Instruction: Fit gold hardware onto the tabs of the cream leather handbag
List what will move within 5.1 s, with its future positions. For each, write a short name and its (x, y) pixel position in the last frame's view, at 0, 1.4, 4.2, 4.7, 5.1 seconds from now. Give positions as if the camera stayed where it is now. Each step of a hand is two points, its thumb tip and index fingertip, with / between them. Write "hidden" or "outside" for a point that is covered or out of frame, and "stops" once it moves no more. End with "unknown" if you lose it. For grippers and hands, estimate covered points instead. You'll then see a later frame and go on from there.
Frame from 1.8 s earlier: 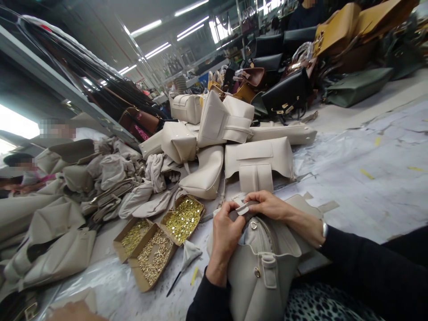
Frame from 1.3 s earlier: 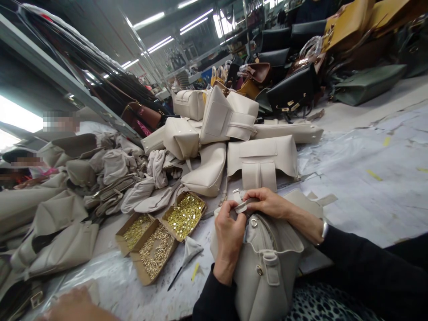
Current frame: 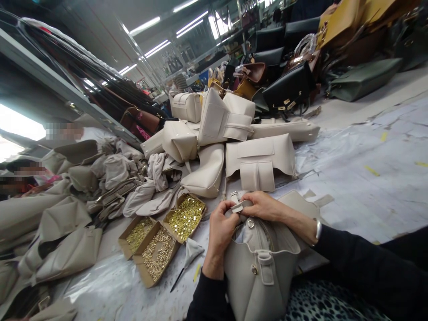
cream leather handbag with buckle strap: (263, 259) (263, 258) hidden (228, 234) (251, 250)
right hand: (242, 211)/(242, 212) (242, 212)/(237, 209) (174, 252)/(175, 246) (167, 252)/(170, 253) (155, 238)/(161, 238)

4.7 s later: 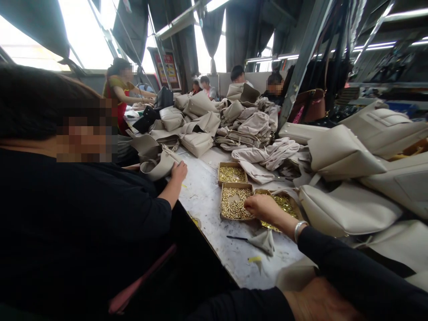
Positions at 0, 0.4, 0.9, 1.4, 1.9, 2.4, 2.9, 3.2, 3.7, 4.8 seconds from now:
cream leather handbag with buckle strap: (314, 278) outside outside outside outside outside outside outside outside outside
small gold stud: hidden (315, 210) outside outside (406, 315) hidden hidden hidden hidden hidden
left hand: outside outside (380, 318)/outside (376, 316)/outside outside outside outside outside outside outside
right hand: (249, 207)/(249, 211) (320, 215)/(311, 215) outside outside (410, 313)/(393, 309) (402, 317)/(390, 317) outside outside outside outside

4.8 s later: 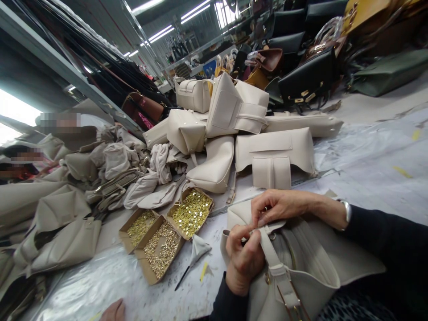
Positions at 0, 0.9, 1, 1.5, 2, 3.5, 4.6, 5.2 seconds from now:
cream leather handbag with buckle strap: (296, 265) (296, 269) (297, 269) (287, 261) (283, 249) (279, 254) (263, 245) (256, 236)
left hand: (252, 234)/(260, 232) (254, 234)/(255, 234) (254, 234)/(255, 234) (244, 224)/(247, 216) (216, 228)/(220, 206) (291, 280)/(289, 247) (260, 225)/(252, 207) (247, 228)/(250, 214)
right hand: (257, 228)/(256, 229) (254, 228)/(266, 229) (255, 228)/(267, 231) unknown

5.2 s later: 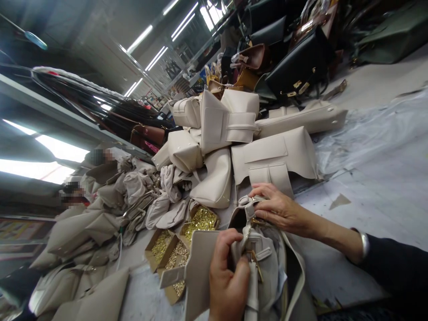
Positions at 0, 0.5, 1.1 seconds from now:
cream leather handbag with buckle strap: (251, 266) (255, 268) (258, 274)
left hand: (242, 256)/(243, 241) (243, 249)/(251, 235) (263, 245)/(272, 247)
right hand: (256, 213)/(253, 217) (257, 223)/(250, 222) (258, 219)/(255, 224)

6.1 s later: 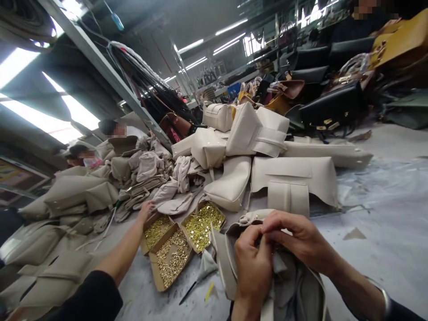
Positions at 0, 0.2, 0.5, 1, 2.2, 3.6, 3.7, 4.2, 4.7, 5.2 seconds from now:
cream leather handbag with buckle strap: (274, 272) (276, 274) (288, 272) (293, 272) (298, 271) (300, 272) (300, 272) (302, 280) (290, 284) (294, 280)
small gold stud: hidden (267, 231) (278, 229) (280, 227) (286, 227) (284, 226) (284, 226) (291, 228) hidden hidden
left hand: (271, 231)/(274, 236) (262, 231)/(265, 234) (277, 230)/(276, 233) (278, 230)/(283, 230) (277, 235)/(288, 232) (277, 234)/(283, 228) (277, 234)/(284, 229) (278, 235)/(286, 230) (241, 237)/(240, 224) (259, 244)/(251, 217)
right hand: (267, 233)/(265, 236) (271, 233)/(272, 238) (281, 230)/(282, 233) (283, 230)/(285, 231) (287, 229)/(290, 233) (286, 227)/(287, 230) (287, 227)/(288, 230) (292, 227)/(289, 226) (288, 243)/(286, 257) (278, 230)/(280, 235)

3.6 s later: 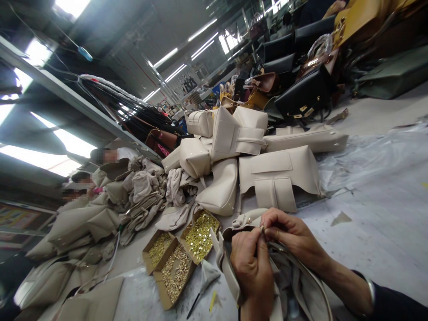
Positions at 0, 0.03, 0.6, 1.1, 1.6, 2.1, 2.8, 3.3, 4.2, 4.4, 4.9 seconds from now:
cream leather handbag with buckle strap: (280, 275) (280, 275) (279, 283) (275, 286) (280, 280) (279, 276) (280, 278) (279, 278) (282, 299) (282, 297) (279, 294)
left hand: (259, 238)/(264, 231) (259, 238)/(264, 231) (257, 240)/(263, 234) (218, 250)/(217, 237) (245, 250)/(239, 222) (245, 230)/(256, 216) (249, 224)/(249, 221) (253, 226)/(256, 208) (250, 223)/(254, 223) (248, 220)/(252, 220) (249, 225)/(250, 223)
right hand: (263, 231)/(266, 233) (263, 231)/(267, 232) (269, 230)/(266, 230) (270, 245)/(269, 259) (262, 233)/(264, 237) (261, 234)/(263, 237) (264, 235)/(265, 239) (264, 237)/(265, 242) (259, 243)/(262, 245) (255, 237)/(254, 242) (256, 237)/(255, 243)

